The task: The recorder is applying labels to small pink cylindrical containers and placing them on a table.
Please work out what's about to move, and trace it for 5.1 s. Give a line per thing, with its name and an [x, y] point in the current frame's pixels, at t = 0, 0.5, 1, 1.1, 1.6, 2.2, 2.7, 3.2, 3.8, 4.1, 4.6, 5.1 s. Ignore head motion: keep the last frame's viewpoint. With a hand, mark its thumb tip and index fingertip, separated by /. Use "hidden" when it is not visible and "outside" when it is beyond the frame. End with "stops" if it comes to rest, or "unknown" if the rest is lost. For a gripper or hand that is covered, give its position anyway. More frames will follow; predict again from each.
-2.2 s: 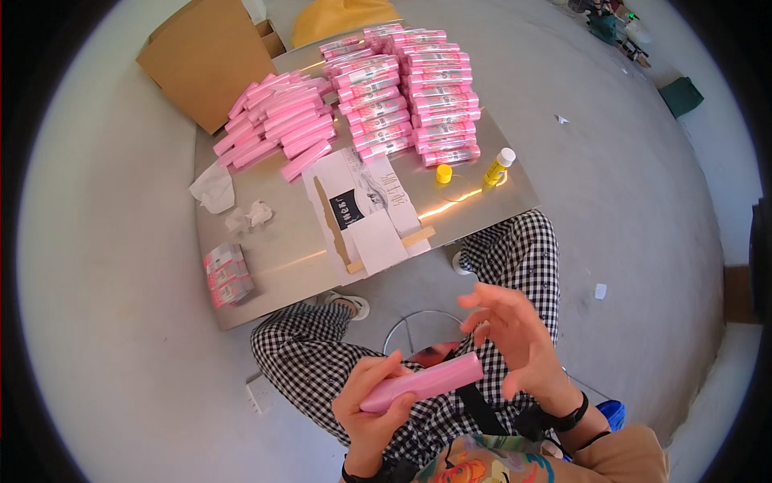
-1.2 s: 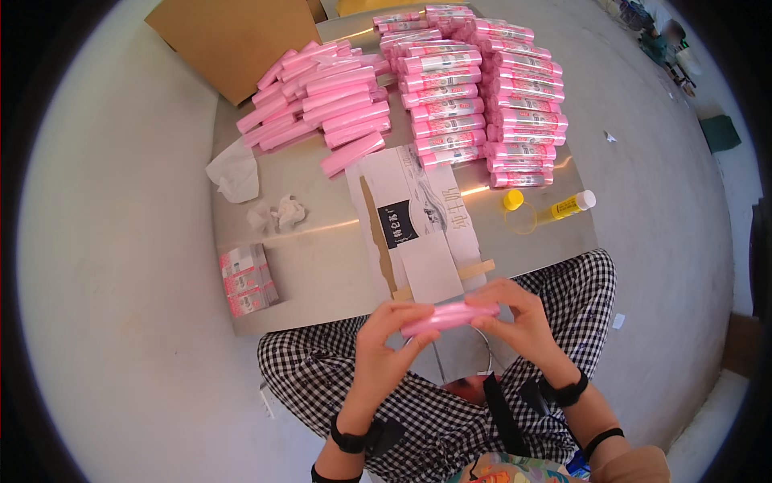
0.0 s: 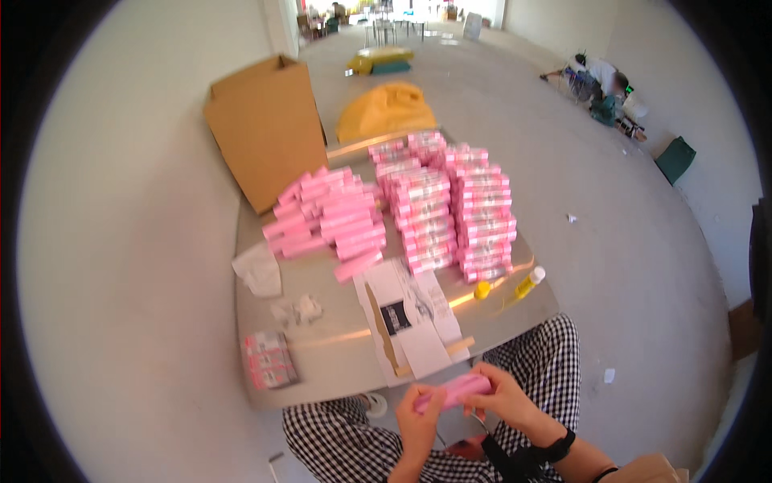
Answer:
pink plastic bag roll: [454, 391] [459, 411] [463, 406] [465, 406] [465, 401] [449, 395] [429, 359] [427, 348] [415, 347] stops
left hand: [440, 392]/[438, 398] [440, 397]/[441, 394] [459, 413]/[463, 400] [458, 410]/[463, 400] [465, 415]/[463, 402] [444, 403]/[443, 390] [421, 374]/[416, 355] [415, 358]/[411, 345] [404, 355]/[407, 337] [402, 358]/[401, 342] [414, 356]/[405, 344] [414, 355]/[404, 340]
right hand: [463, 397]/[465, 385] [469, 418]/[471, 401] [473, 414]/[473, 380] [477, 409]/[475, 381] [475, 399]/[476, 393] [464, 390]/[465, 382] [446, 355]/[450, 345] [441, 351]/[443, 338] [438, 346]/[438, 341] [437, 344]/[437, 339] [435, 341]/[433, 332] [430, 356]/[424, 329]

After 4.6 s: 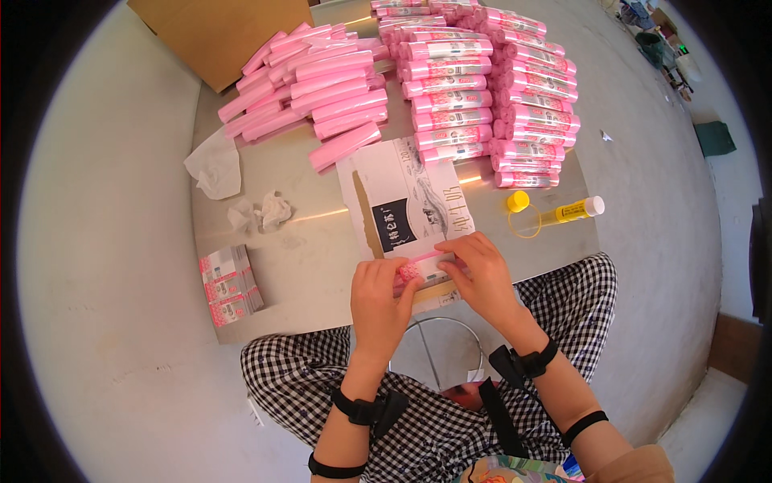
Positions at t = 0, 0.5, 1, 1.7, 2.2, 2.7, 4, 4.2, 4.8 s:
pink plastic bag roll: [423, 262] [422, 262] [430, 262] [427, 271] [427, 269] [424, 268] [417, 267] [459, 316] [524, 459]
white-backed paper label: [427, 270] [429, 270] [436, 269] [434, 275] [429, 271] [427, 270] [427, 261] [453, 290] [501, 441]
left hand: [416, 281]/[405, 266] [416, 280]/[404, 259] [419, 284]/[407, 258] [418, 282]/[412, 257] [417, 279]/[412, 270] [410, 271]/[403, 268] [383, 247]/[429, 249] [416, 318]/[444, 306] [495, 467]/[500, 450]
right hand: [448, 265]/[446, 253] [437, 284]/[434, 248] [441, 280]/[441, 243] [442, 285]/[446, 264] [445, 275]/[448, 261] [444, 261]/[444, 253] [446, 267]/[437, 250] [468, 351]/[455, 337] outside/[545, 440]

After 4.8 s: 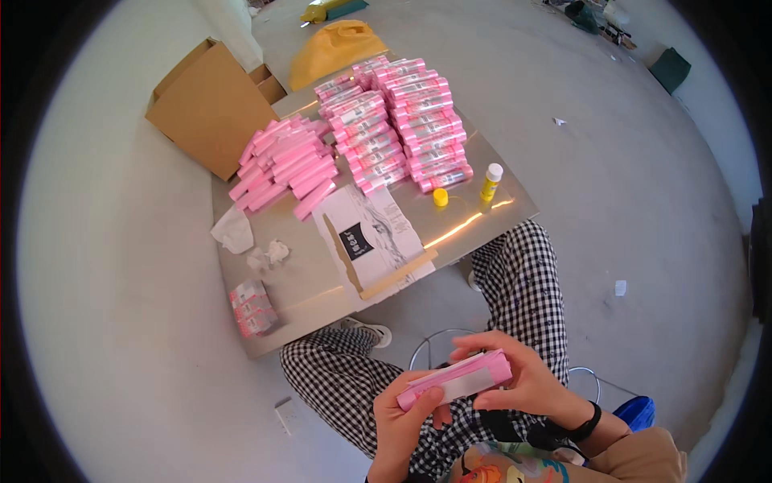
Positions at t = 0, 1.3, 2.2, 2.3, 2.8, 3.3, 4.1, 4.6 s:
pink plastic bag roll: [456, 374] [457, 380] [549, 340] [550, 341] [590, 367] [556, 365] [596, 337] [597, 325]
white-backed paper label: [464, 385] [470, 401] [545, 354] [543, 352] [537, 309] [545, 326] [546, 329] [548, 332]
left hand: [434, 387]/[441, 375] [441, 404]/[437, 377] [525, 352]/[523, 329] [524, 346]/[522, 326] [518, 313]/[517, 307] [535, 335]/[527, 328] [538, 341]/[527, 314] [525, 342]/[514, 315]
right hand: [470, 399]/[461, 348] [496, 384]/[481, 337] [579, 338]/[575, 335] [582, 336]/[576, 335] [625, 345]/[607, 342] [580, 384]/[586, 365] [605, 366]/[616, 355] [621, 342]/[624, 330]

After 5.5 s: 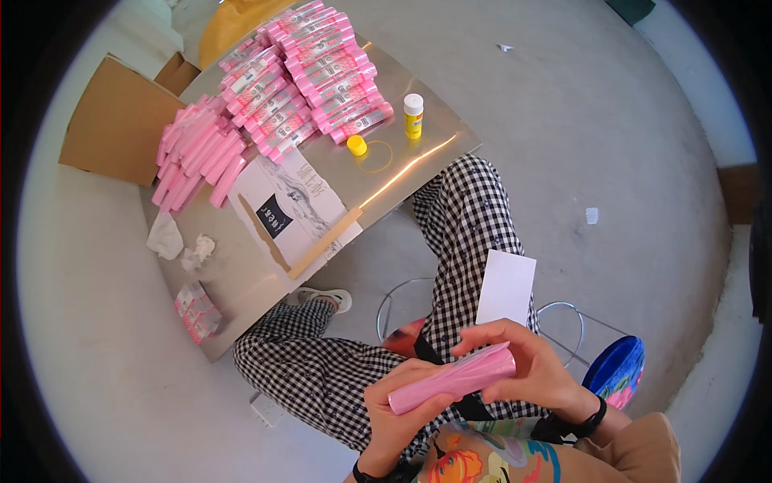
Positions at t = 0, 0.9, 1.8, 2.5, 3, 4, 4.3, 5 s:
pink plastic bag roll: [452, 379] [442, 367] [441, 385] [437, 385] [435, 388] [419, 400] [434, 384] [444, 393]
left hand: [450, 397]/[445, 371] [422, 372]/[423, 366] [413, 424]/[433, 383] [405, 379]/[416, 376] [374, 376]/[393, 365] [340, 375]/[360, 370] [383, 418]/[404, 366] [426, 396]/[434, 388]
right hand: [485, 384]/[475, 346] [465, 373]/[451, 346] [463, 394]/[450, 355] [455, 385]/[445, 360] [452, 379]/[442, 360] [445, 393]/[440, 382] [454, 365]/[450, 366] [474, 386]/[459, 363]

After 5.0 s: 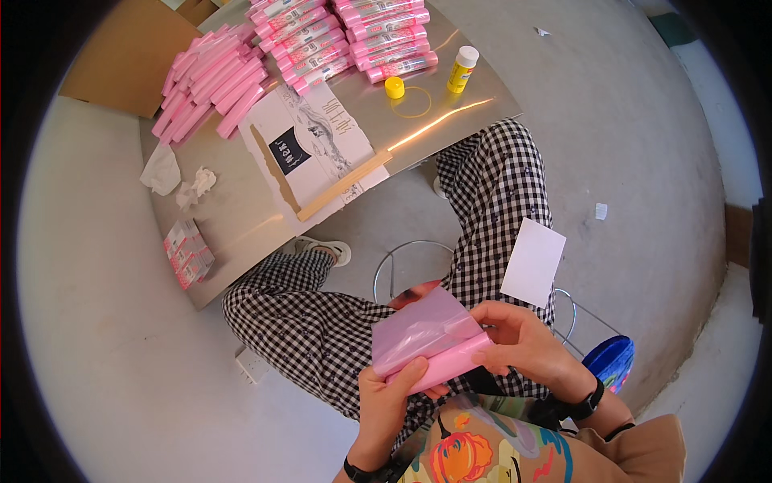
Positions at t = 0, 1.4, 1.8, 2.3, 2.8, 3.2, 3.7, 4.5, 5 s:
pink plastic bag roll: [442, 361] [465, 368] [466, 375] [465, 364] [489, 333] [494, 330] [543, 278] [503, 260] [488, 264]
left hand: [421, 363]/[430, 355] [447, 377]/[447, 368] [465, 389]/[456, 372] [442, 376]/[431, 360] [392, 382]/[394, 383] [437, 452]/[428, 392] unknown
right hand: [476, 357]/[461, 330] [497, 362]/[499, 337] [500, 349]/[510, 348] [496, 359]/[483, 343] [513, 330]/[499, 310] [520, 321]/[507, 308] [564, 279]/[555, 273] [533, 266]/[534, 257] [524, 261]/[524, 253]

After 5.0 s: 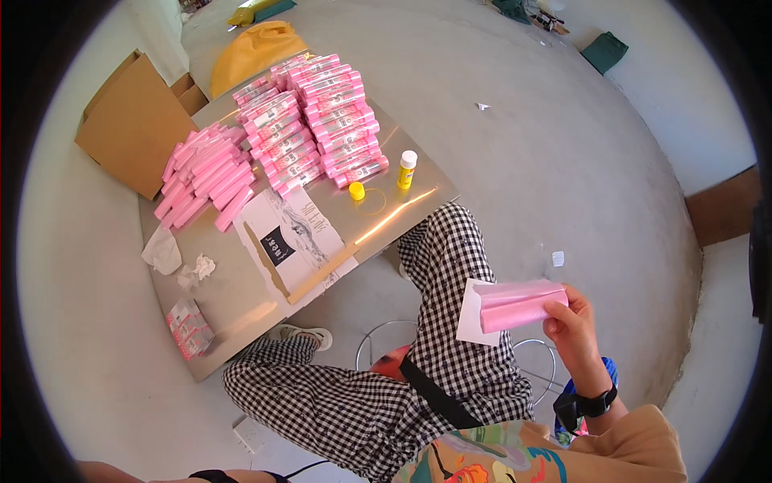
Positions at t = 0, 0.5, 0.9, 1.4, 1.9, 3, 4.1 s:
pink plastic bag roll: [523, 310] [520, 317] [527, 318] [526, 309] [512, 321] [499, 363] [522, 365]
left hand: [427, 348]/[422, 354] [420, 352]/[417, 347] [425, 347]/[420, 329] [493, 302]/[468, 247] unknown
right hand: [548, 301]/[545, 296] [546, 305]/[543, 298] [555, 307]/[549, 297] [552, 302]/[551, 295] [539, 312]/[535, 301] [519, 350]/[517, 346] [541, 353]/[540, 345]

